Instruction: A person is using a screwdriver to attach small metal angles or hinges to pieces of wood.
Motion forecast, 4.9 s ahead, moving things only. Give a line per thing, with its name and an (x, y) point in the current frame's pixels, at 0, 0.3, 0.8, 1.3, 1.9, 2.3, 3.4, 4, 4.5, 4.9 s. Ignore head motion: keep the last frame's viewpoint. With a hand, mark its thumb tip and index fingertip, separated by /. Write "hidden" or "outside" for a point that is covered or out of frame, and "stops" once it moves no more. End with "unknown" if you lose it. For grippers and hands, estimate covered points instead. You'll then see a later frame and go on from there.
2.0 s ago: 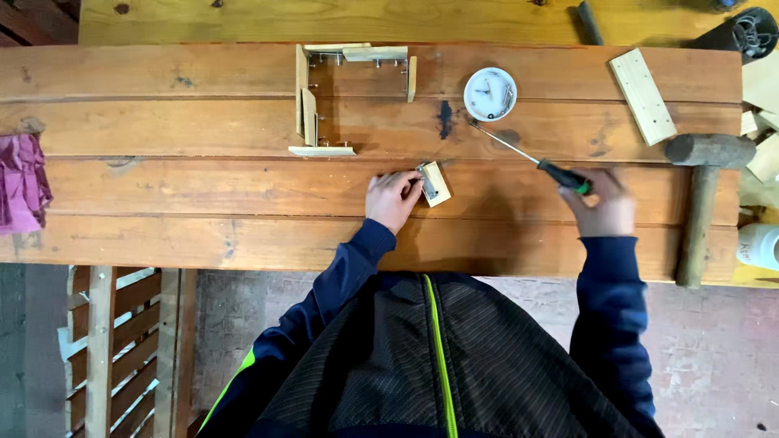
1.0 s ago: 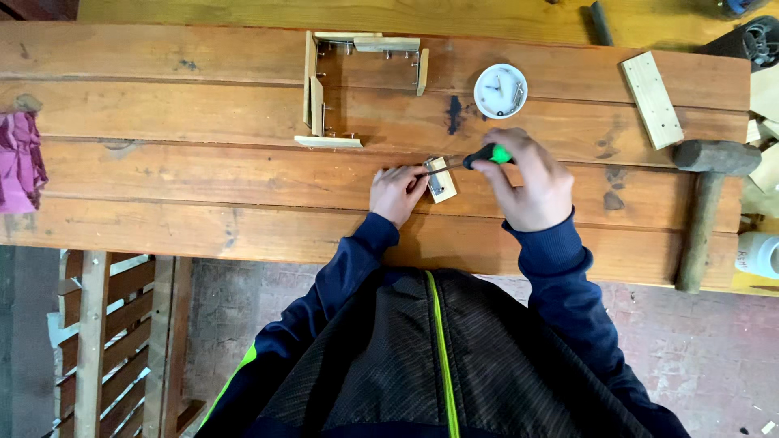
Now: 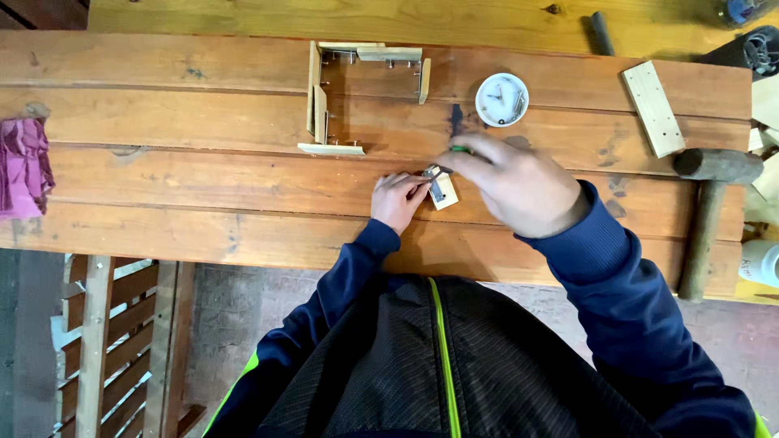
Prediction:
screwdriver with black and green handle: (454, 153) (456, 169) (471, 173) (572, 210) (571, 204) stops
small wood block with metal angle bracket: (442, 189) (442, 189) (442, 187) (445, 188) (385, 189) (365, 190) (368, 192) (370, 191) (392, 194) (415, 194)
long wood piece with drilled holes: (654, 108) (654, 108) (654, 108) (654, 108) (677, 106) (637, 106) (463, 197) stops
left hand: (430, 181)/(424, 185) (429, 182)/(425, 186) (429, 184)/(425, 184) (461, 209)/(432, 179) (385, 213)/(368, 180) (374, 215)/(344, 191) (417, 216)/(419, 188) (378, 209)/(338, 183) (399, 207)/(367, 171) (425, 214)/(422, 181)
right hand: (473, 168)/(451, 163) (438, 177)/(453, 136) (449, 166)/(491, 170) (582, 226)/(602, 215) (630, 151)/(662, 125) (619, 133)/(652, 114) (474, 213)/(487, 195) (390, 190)/(386, 161) (425, 191)/(425, 175) (449, 191)/(449, 176)

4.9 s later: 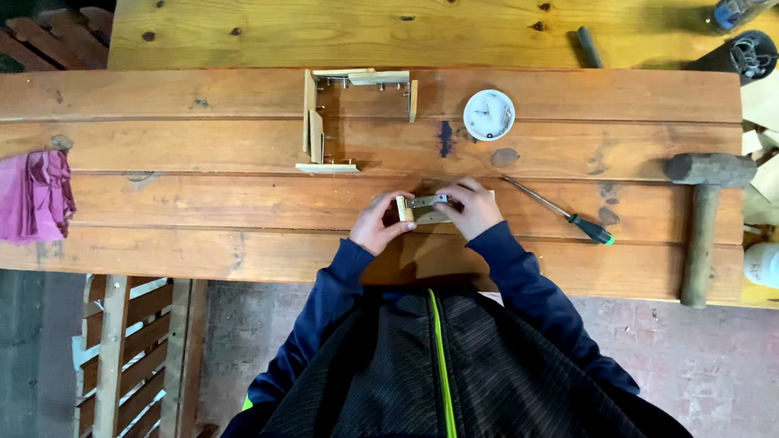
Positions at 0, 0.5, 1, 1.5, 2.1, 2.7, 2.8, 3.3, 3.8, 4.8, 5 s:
small wood block with metal angle bracket: (407, 208) (404, 209) (403, 209) (394, 192) stops
left hand: (417, 226)/(412, 195) (413, 224)/(409, 193) (414, 227)/(393, 180) (409, 202)/(393, 180) (411, 208)/(384, 182) (432, 221)/(415, 190) (434, 223)/(415, 187) (428, 218)/(419, 207) (422, 214)/(417, 214) (422, 211)/(419, 186) (421, 213)/(419, 189)
right hand: (440, 203)/(439, 190) (437, 204)/(435, 197) (437, 205)/(435, 197) (432, 193)/(434, 186) (433, 192)/(434, 187) (433, 191)/(434, 189) (432, 191)/(434, 188) (433, 191)/(435, 187) (475, 138)/(475, 133) (495, 102)/(493, 94) (499, 100)/(505, 102)

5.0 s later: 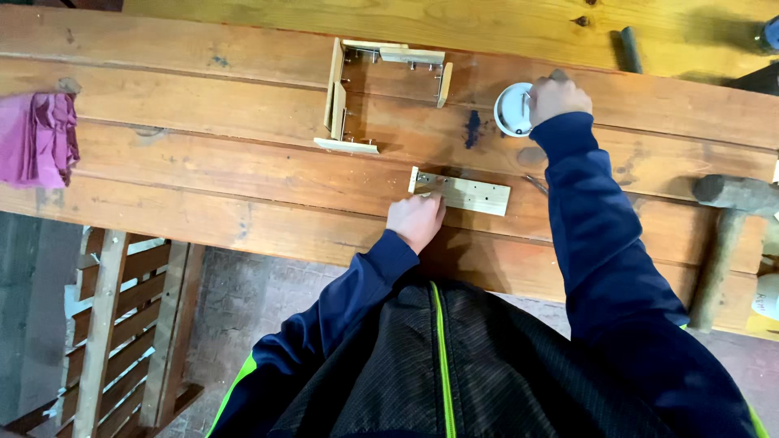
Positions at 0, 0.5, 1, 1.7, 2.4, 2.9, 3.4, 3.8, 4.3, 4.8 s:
screwdriver with black and green handle: (540, 186) (540, 186) (540, 186) (540, 186) (540, 186) (540, 186) (540, 186) (540, 186) (580, 224) (505, 184)
small metal screw: hidden (465, 178) (448, 182) (458, 179) (449, 182) stops
left hand: (440, 205)/(440, 181) (439, 209)/(431, 209) (434, 211)/(431, 209) (437, 207)/(436, 200) (434, 206)/(438, 192) (433, 206)/(434, 200) (447, 187)/(449, 178) (447, 188)/(450, 181) stops
right hand: (534, 97)/(540, 100) (466, 179)/(465, 181) (452, 183)/(453, 181) (459, 180)/(457, 182) (455, 183)/(455, 182) (452, 181)/(455, 180) (449, 180)/(455, 180) (551, 202)/(576, 192) (595, 244)/(605, 230) (506, 178)/(536, 163)

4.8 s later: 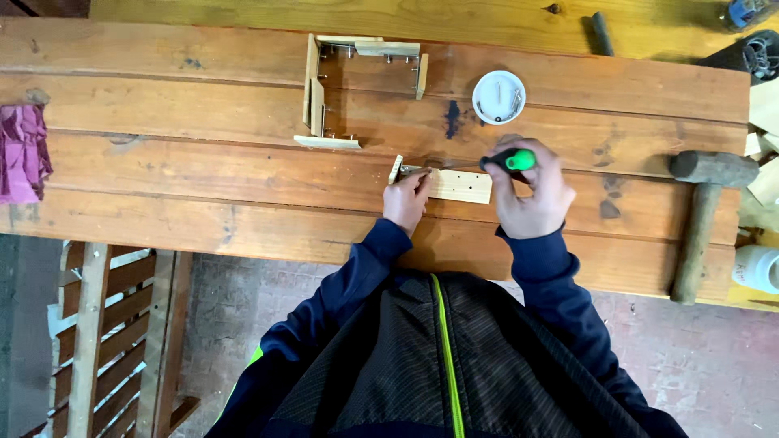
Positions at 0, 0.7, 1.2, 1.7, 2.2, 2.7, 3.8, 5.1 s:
screwdriver with black and green handle: (483, 163) (448, 155) (440, 151) (432, 159) (438, 150) (431, 160) (573, 202) (542, 165)
small wood block with metal angle bracket: (397, 169) (397, 169) (395, 170) (395, 170) (395, 171) (394, 169) (415, 141) (417, 143)
left hand: (428, 178)/(430, 174) (429, 178)/(430, 174) (427, 179)/(428, 176) (425, 179)/(426, 177) (426, 180)/(426, 179) (424, 179)/(426, 178) (438, 173)/(440, 167) (440, 199)/(433, 169)
right hand: (484, 157)/(513, 140) (464, 158)/(483, 131) (449, 156)/(495, 154) (465, 172)/(465, 161) (460, 175)/(456, 166) (456, 176)/(450, 154) (549, 202)/(565, 195) (507, 92)/(511, 93)

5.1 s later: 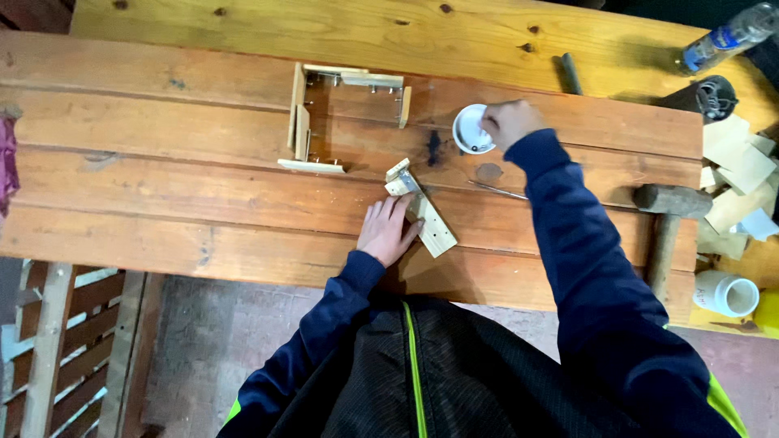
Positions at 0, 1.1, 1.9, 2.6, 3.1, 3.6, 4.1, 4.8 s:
screwdriver with black and green handle: (514, 195) (514, 195) (514, 195) (514, 195) (514, 195) (514, 195) (530, 200) (437, 191)
left hand: (420, 225)/(413, 194) (420, 222)/(413, 193) (420, 219)/(415, 194) (421, 222)/(418, 197) (407, 200)/(407, 184) (411, 189)/(409, 183) stops
right hand: (484, 123)/(488, 124) (469, 135)/(475, 138) (412, 179)/(413, 176) (415, 182)/(416, 184) (415, 182)/(417, 182) (418, 183)/(420, 185) (539, 213)/(573, 191) (485, 168)/(498, 157)

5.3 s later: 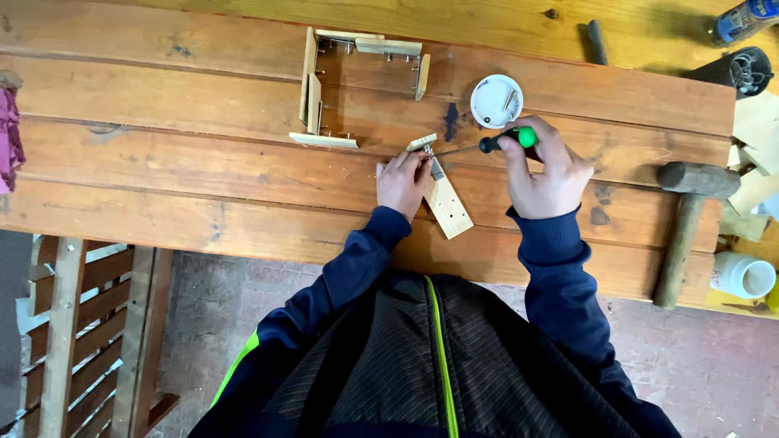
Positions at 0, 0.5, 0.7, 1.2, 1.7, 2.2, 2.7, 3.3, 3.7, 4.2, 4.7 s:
screwdriver with black and green handle: (483, 145) (480, 143) (480, 145) (473, 148) (478, 147) (475, 150) (469, 146) (463, 144) (468, 148) (463, 144) (464, 141)
right hand: (503, 134)/(514, 124) (496, 133)/(509, 122) (496, 134)/(512, 124) (490, 139)/(500, 126) (497, 142)/(505, 128) (487, 148)/(495, 128) (478, 153)/(498, 131) (474, 154)/(472, 124) (476, 159)/(460, 127) (444, 130)/(511, 141) (482, 142)/(470, 134)

